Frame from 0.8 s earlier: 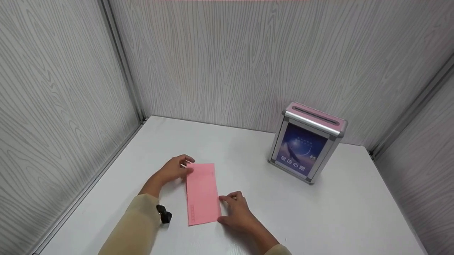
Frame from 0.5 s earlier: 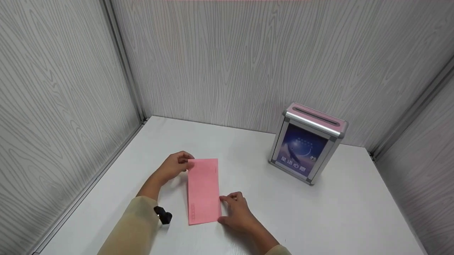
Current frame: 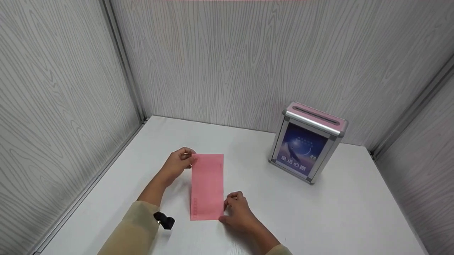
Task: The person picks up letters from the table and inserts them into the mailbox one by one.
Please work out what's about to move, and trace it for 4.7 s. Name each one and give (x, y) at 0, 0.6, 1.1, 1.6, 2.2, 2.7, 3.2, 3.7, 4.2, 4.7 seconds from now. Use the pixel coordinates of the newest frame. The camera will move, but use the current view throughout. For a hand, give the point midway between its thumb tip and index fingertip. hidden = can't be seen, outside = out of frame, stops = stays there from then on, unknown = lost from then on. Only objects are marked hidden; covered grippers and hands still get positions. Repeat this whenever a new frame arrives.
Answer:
pink envelope: (207, 187) (215, 182) (218, 181) (225, 178) (240, 183) (251, 183) (260, 183) (265, 181) (274, 174) (282, 164)
left hand: (194, 153) (201, 146) (205, 144) (213, 144) (230, 149) (241, 150) (249, 151) (252, 149) (259, 144) (268, 138)
right hand: (218, 210) (222, 207) (225, 204) (230, 205) (248, 182) (269, 162) (278, 157) (283, 155) (292, 150) (302, 146)

